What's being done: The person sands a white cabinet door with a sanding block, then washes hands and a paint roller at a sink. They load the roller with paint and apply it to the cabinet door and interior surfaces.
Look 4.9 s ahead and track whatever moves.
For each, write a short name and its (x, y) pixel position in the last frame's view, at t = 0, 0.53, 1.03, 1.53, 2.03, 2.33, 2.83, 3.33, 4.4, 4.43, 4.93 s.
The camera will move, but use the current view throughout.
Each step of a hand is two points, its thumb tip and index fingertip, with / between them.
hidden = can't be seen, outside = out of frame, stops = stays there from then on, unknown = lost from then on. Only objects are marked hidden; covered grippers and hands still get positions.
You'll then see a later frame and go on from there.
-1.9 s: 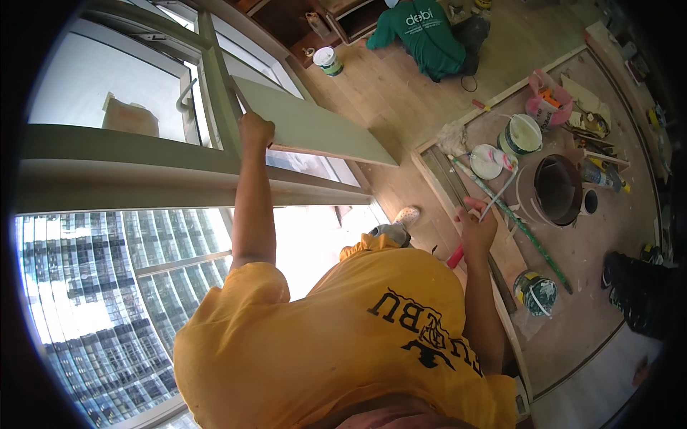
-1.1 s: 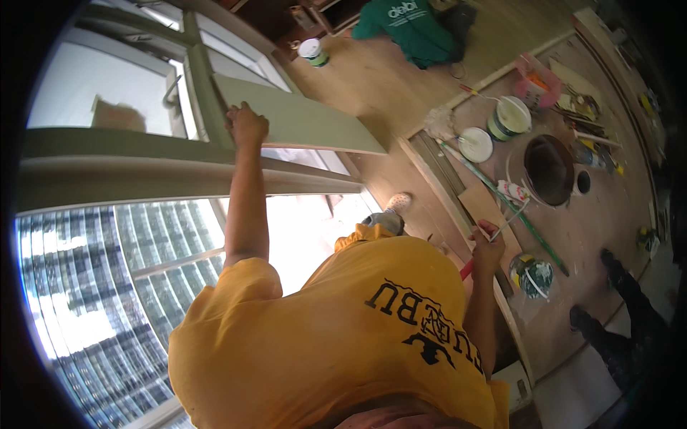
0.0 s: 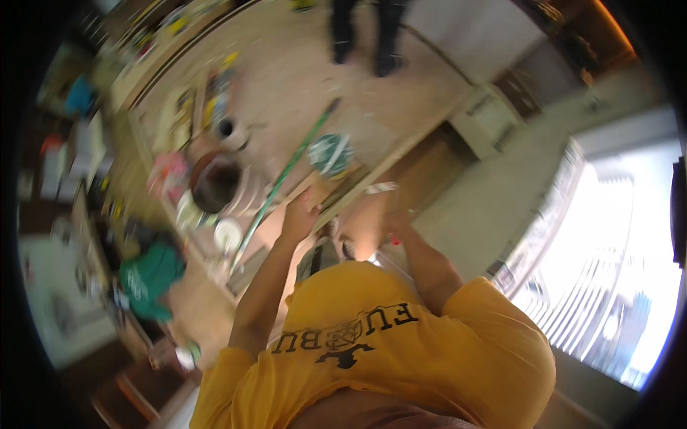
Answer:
small paint roller with red handle: (393, 210) (402, 232) (403, 252) (409, 247) (408, 248) (408, 245) (412, 234) (411, 237) (406, 221) (406, 218) (404, 213)
round green paint-stained lid: (330, 152) (330, 152) (330, 152) (335, 158) (331, 155) (322, 144) (305, 96) (342, 104) (282, 159) (283, 163) (291, 167)
left hand: (317, 207)/(307, 186) (357, 186)/(352, 168) (312, 154)/(300, 151) (316, 164)/(314, 165) (313, 164)/(310, 163) (307, 157)/(303, 157) (293, 120)/(291, 115) (339, 123)/(341, 122) (289, 176)/(288, 173) (290, 180)/(287, 177) (342, 153)/(344, 140)
right hand: (384, 216)/(385, 216) (403, 247)/(400, 243) (402, 271)/(402, 266) (407, 259)/(411, 256) (406, 263)/(409, 260) (406, 261)/(410, 256) (411, 249)/(415, 245) (409, 250)/(413, 246) (407, 235)/(411, 232) (407, 232)/(411, 229) (404, 229)/(409, 225)

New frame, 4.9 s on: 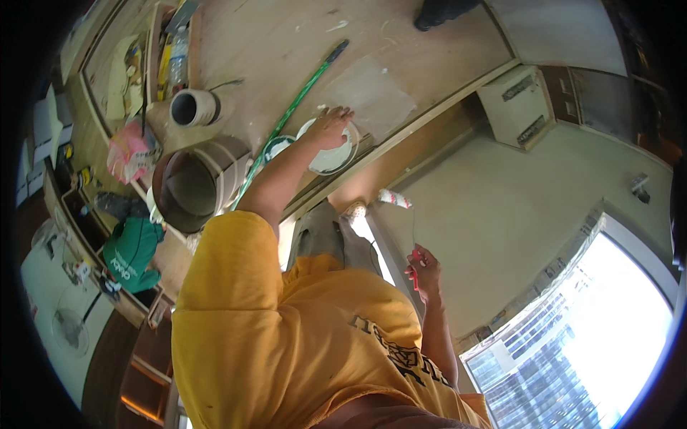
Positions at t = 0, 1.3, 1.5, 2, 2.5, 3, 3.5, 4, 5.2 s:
small paint roller with red handle: (413, 234) (510, 169) (520, 150) (561, 122) (575, 98) (572, 111) (627, 121) hidden (640, 169)
small green-labelled tub of white paint: (330, 149) (318, 104) (334, 119) (426, 91) (544, 53) (584, 33) (619, 53) hidden hidden
left hand: (346, 133)/(351, 113) (283, 123)/(284, 119) (292, 131)/(294, 128) (375, 100)/(376, 92) (488, 58)/(474, 36) (535, 23)/(533, 18) (577, 41)/(575, 34) (633, 69)/(629, 63) (653, 132)/(651, 135)
right hand: (411, 257)/(415, 246) (501, 187)/(500, 180) (513, 162)/(511, 156) (556, 133)/(553, 129) (572, 113)/(569, 108) (567, 122)/(564, 120) (628, 134)/(624, 133) unknown

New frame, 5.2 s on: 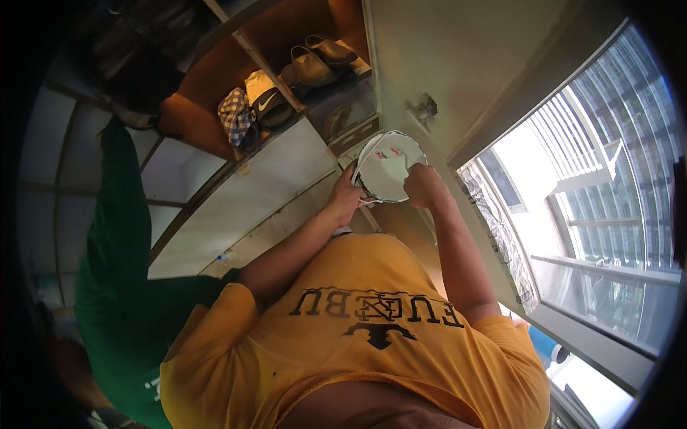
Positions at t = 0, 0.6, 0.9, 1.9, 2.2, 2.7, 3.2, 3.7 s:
small paint roller with red handle: (406, 165) (402, 151) (400, 146) (390, 52) hidden hidden hidden hidden
small green-labelled tub of white paint: (388, 167) (383, 145) (384, 140) (340, 159) (322, 168) (301, 179) (294, 184) (291, 184)
left hand: (363, 193)/(363, 160) (357, 160)/(365, 133) (355, 154)/(364, 131) (324, 161)/(325, 152) (304, 171)/(308, 162) (288, 182)/(289, 177) (285, 187)/(285, 182) (279, 189)/(281, 183)
right hand: (413, 190)/(411, 186) (400, 181)/(402, 176) (396, 175)/(398, 172) (387, 89)/(390, 78) outside unknown

